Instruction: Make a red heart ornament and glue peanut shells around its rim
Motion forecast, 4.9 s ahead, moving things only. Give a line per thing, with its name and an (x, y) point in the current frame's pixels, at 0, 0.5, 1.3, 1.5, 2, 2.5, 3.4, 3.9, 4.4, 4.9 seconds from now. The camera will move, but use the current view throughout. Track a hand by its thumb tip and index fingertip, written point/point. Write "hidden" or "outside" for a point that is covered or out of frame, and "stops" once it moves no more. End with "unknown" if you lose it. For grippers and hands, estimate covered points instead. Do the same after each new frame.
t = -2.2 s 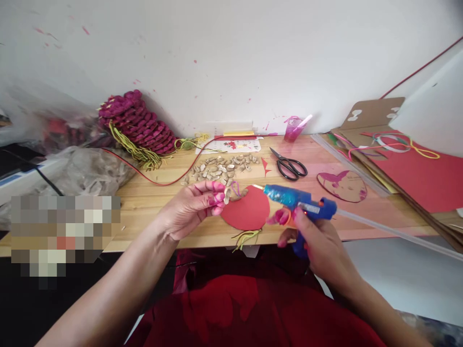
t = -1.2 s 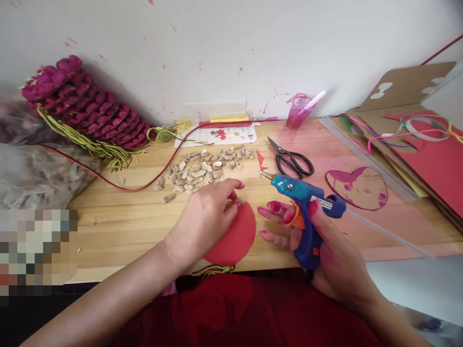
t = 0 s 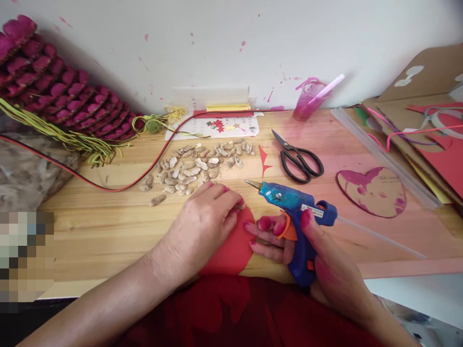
blue hot glue gun: (297, 207) (296, 206) (296, 206) (296, 206) (296, 205) (298, 206) (295, 205) (295, 205) (301, 206) (324, 247)
red paper heart with loop and tassel: (230, 242) (230, 242) (230, 242) (230, 242) (230, 242) (230, 242) (230, 242) (230, 242) (230, 242) (216, 252)
peanut shell: (239, 205) (240, 205) (240, 205) (240, 205) (241, 205) (216, 202) stops
left hand: (232, 207)/(239, 210) (233, 207)/(241, 209) (233, 201)/(240, 208) (233, 202)/(240, 207) (236, 202)/(237, 212) (218, 237)/(240, 214) (218, 239)/(243, 211) (224, 236)/(243, 212) (225, 237)/(246, 212) (194, 259)/(187, 210)
right hand: (304, 207)/(274, 222) (304, 206)/(274, 218) (304, 207)/(275, 219) (304, 207)/(275, 215) (301, 205)/(273, 217) (302, 209)/(274, 208) (300, 204)/(276, 211) (298, 204)/(275, 216) (298, 207)/(278, 216) (328, 245)/(293, 253)

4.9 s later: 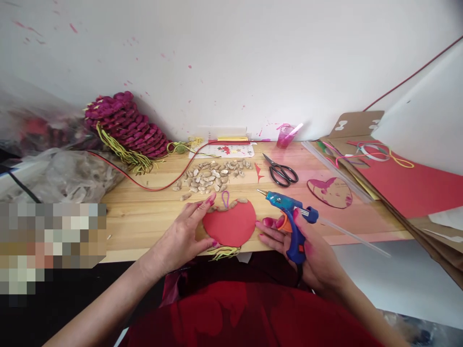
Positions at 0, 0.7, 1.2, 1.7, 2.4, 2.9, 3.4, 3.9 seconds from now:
blue hot glue gun: (292, 209) (286, 192) (283, 191) (278, 192) (276, 191) stops
red paper heart with loop and tassel: (231, 225) (241, 223) (238, 222) stops
left hand: (213, 236)/(213, 196) (225, 244)/(229, 205) (204, 207)/(218, 205) (209, 203)/(223, 195) (216, 203)/(227, 201) (188, 162)/(194, 165) (192, 170)/(196, 165) (193, 167)/(202, 167)
right hand: (294, 207)/(278, 217) (286, 189)/(273, 191) (283, 194)/(269, 196) (277, 194)/(264, 201) (274, 192)/(265, 199) (277, 189)/(266, 198) (278, 194)/(270, 200) (278, 193)/(270, 201)

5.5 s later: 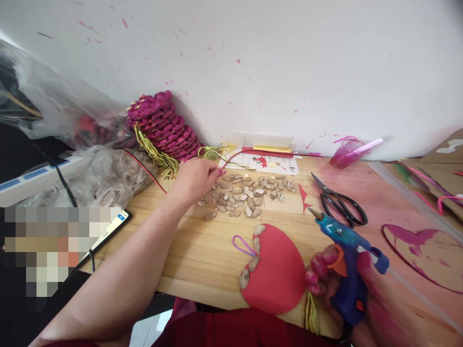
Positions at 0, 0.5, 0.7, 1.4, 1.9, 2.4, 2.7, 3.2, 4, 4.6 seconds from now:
left hand: (221, 170)/(216, 181) (219, 164)/(213, 178) (219, 162)/(213, 172) (207, 136)/(203, 154) (207, 133)/(192, 136) (214, 138)/(201, 153) (215, 142)/(205, 156) (225, 162)/(217, 164) (245, 217)/(256, 206) (217, 172)/(216, 179)

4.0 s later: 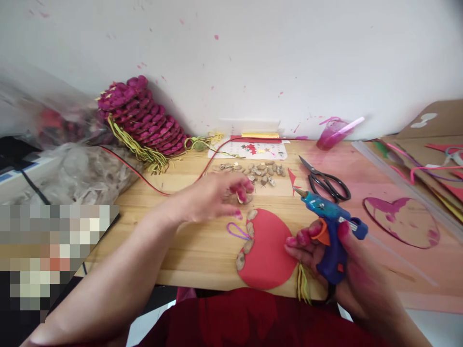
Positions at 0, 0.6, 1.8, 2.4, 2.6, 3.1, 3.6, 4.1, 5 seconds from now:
left hand: (236, 204)/(247, 192) (205, 162)/(206, 170) (201, 158)/(197, 168) (204, 169)/(211, 168) (213, 163)/(208, 174) (227, 168)/(218, 181) (235, 172)/(228, 184) (247, 190)/(248, 189) (244, 188)/(248, 192)

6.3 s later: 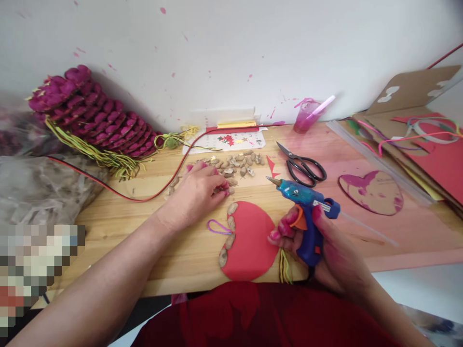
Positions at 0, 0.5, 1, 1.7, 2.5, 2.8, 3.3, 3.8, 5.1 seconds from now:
blue hot glue gun: (307, 200) (305, 208) (315, 212) (308, 217) (307, 218) (307, 218) (309, 215) (310, 214) (309, 222)
peanut shell: (229, 191) (233, 180) (234, 183) (235, 189) (236, 190) (236, 191) (236, 190) (237, 190) (233, 185)
left hand: (226, 190)/(225, 192) (233, 185)/(229, 183) (231, 185)/(225, 194) (232, 190)/(225, 196) (232, 191)/(225, 196) (234, 191)/(224, 197) (233, 191)/(225, 196) (233, 192)/(226, 196) (229, 186)/(222, 193)
right hand: (314, 207)/(293, 218) (308, 216)/(285, 226) (309, 223)/(281, 233) (296, 231)/(273, 247) (294, 232)/(278, 264) (294, 230)/(281, 264) (295, 228)/(278, 251) (296, 226)/(279, 247) (295, 235)/(280, 263)

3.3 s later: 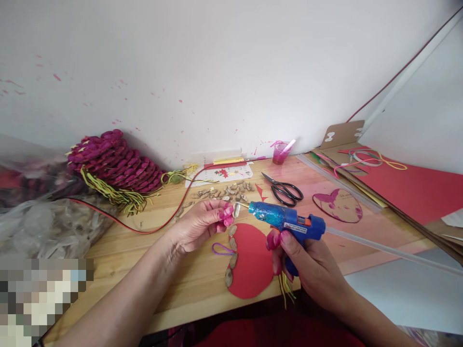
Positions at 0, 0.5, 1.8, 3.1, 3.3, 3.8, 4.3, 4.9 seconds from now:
blue hot glue gun: (289, 222) (289, 221) (290, 227) (288, 234) (287, 233) (288, 233) (286, 232) (291, 215)
peanut shell: (237, 210) (237, 210) (234, 206) (235, 205) (235, 205) (235, 206) (234, 206) (247, 223)
left hand: (235, 210)/(228, 216) (235, 211)/(229, 216) (231, 206)/(226, 214) (232, 208)/(227, 211) (232, 208)/(226, 212) (231, 207)/(227, 213) (232, 207)/(226, 215) (242, 225)/(244, 228)
right hand: (280, 231)/(273, 256) (281, 230)/(273, 253) (281, 237)/(277, 266) (278, 246)/(279, 281) (278, 247)/(279, 282) (280, 246)/(281, 281) (277, 244)/(280, 277) (288, 215)/(276, 227)

